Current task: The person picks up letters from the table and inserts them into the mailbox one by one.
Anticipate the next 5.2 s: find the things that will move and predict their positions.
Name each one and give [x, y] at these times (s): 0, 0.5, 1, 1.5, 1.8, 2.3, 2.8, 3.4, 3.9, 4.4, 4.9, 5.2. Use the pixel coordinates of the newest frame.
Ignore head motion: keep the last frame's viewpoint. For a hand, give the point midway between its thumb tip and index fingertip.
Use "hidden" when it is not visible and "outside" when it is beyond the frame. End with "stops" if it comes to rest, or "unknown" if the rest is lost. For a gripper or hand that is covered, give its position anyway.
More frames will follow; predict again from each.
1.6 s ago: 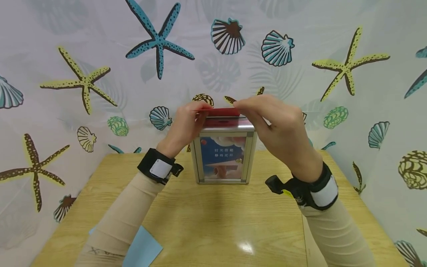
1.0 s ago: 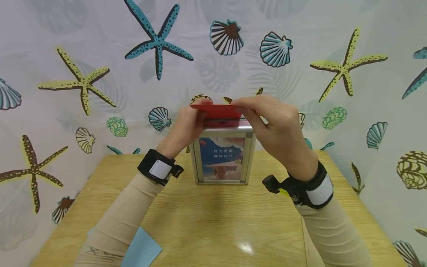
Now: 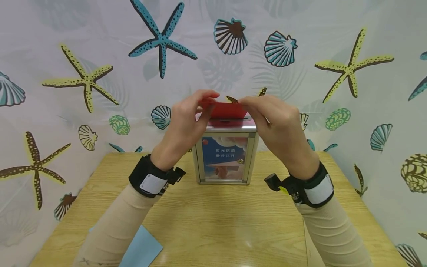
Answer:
left hand: [218, 104] [221, 108] [219, 110] [219, 109] [219, 109] [218, 111] [218, 114] [216, 113] [213, 113] [214, 116] [215, 119] [216, 132]
right hand: [242, 107] [243, 108] [241, 109] [241, 108] [240, 109] [238, 111] [238, 113] [238, 113] [238, 114] [236, 117] [234, 121] [230, 133]

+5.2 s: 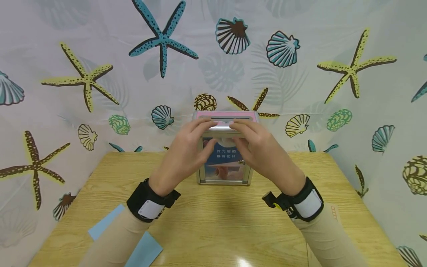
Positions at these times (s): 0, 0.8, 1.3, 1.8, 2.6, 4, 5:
light blue envelope: [141, 243] [141, 243] [141, 243] [135, 238] [199, 242] [234, 234] [245, 214]
left hand: [217, 133] [197, 192] [160, 207] [127, 223] [182, 213] [206, 196] [210, 176]
right hand: [232, 134] [229, 200] [234, 210] [232, 215] [228, 229] [237, 245] [243, 235]

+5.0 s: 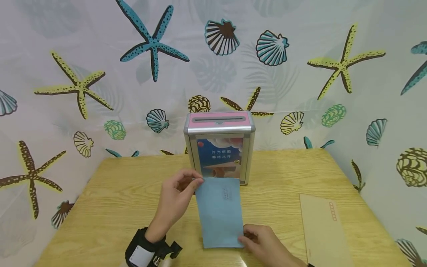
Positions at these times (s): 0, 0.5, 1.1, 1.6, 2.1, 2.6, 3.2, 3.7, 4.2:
light blue envelope: [220, 213] [234, 195] [233, 209] [226, 213] [222, 204] [218, 168] [231, 141] [228, 133] [219, 129]
left hand: [204, 177] [219, 192] [216, 220] [213, 227] [219, 206] [212, 167] [208, 136] [216, 126] [216, 127]
right hand: [240, 235] [238, 220] [243, 210] [248, 198] [246, 189] [247, 171] [265, 146] [262, 136] [244, 129]

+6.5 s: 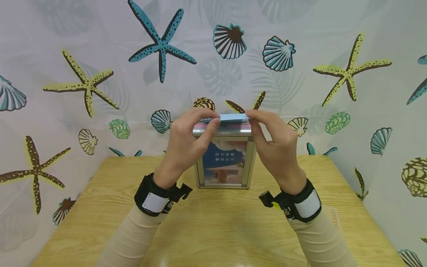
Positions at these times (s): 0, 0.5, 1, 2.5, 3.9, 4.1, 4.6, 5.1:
brown paper envelope: [332, 221] [332, 221] [332, 221] [332, 221] [297, 228] [274, 231] [217, 227] [209, 233]
left hand: [219, 121] [212, 120] [212, 124] [223, 161] [191, 201] [195, 206] [204, 209] [211, 208]
right hand: [249, 118] [246, 119] [243, 121] [245, 162] [305, 218] [281, 221] [239, 222] [230, 225]

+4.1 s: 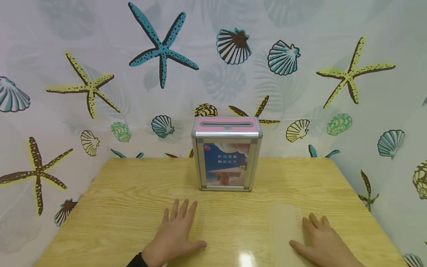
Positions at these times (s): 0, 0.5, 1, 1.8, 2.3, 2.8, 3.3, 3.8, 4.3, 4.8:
brown paper envelope: [290, 238] [234, 240] [226, 245] [227, 240] [224, 233] [224, 219] [230, 209] [234, 206] [234, 209] [229, 211]
left hand: [203, 217] [213, 219] [219, 217] [217, 211] [214, 194] [212, 192] [222, 198] [225, 210] [221, 213] [218, 215]
right hand: [292, 226] [250, 230] [240, 233] [241, 233] [235, 235] [236, 233] [238, 223] [244, 213] [254, 199] [252, 199]

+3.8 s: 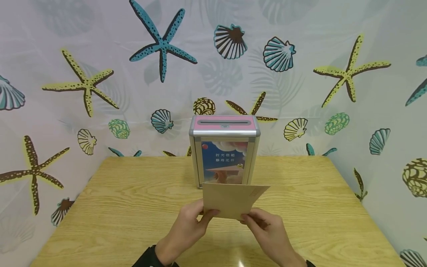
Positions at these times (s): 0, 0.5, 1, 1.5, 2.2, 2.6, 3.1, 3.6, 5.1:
brown paper envelope: [230, 201] [230, 204] [225, 205] [220, 192] [226, 130] [225, 120] [225, 118] stops
left hand: [222, 206] [218, 210] [216, 212] [213, 186] [217, 125] [217, 118] [216, 116] [215, 112] [214, 111]
right hand: [241, 210] [251, 196] [249, 194] [249, 195] [256, 139] [252, 125] [251, 121] [250, 116] [241, 113]

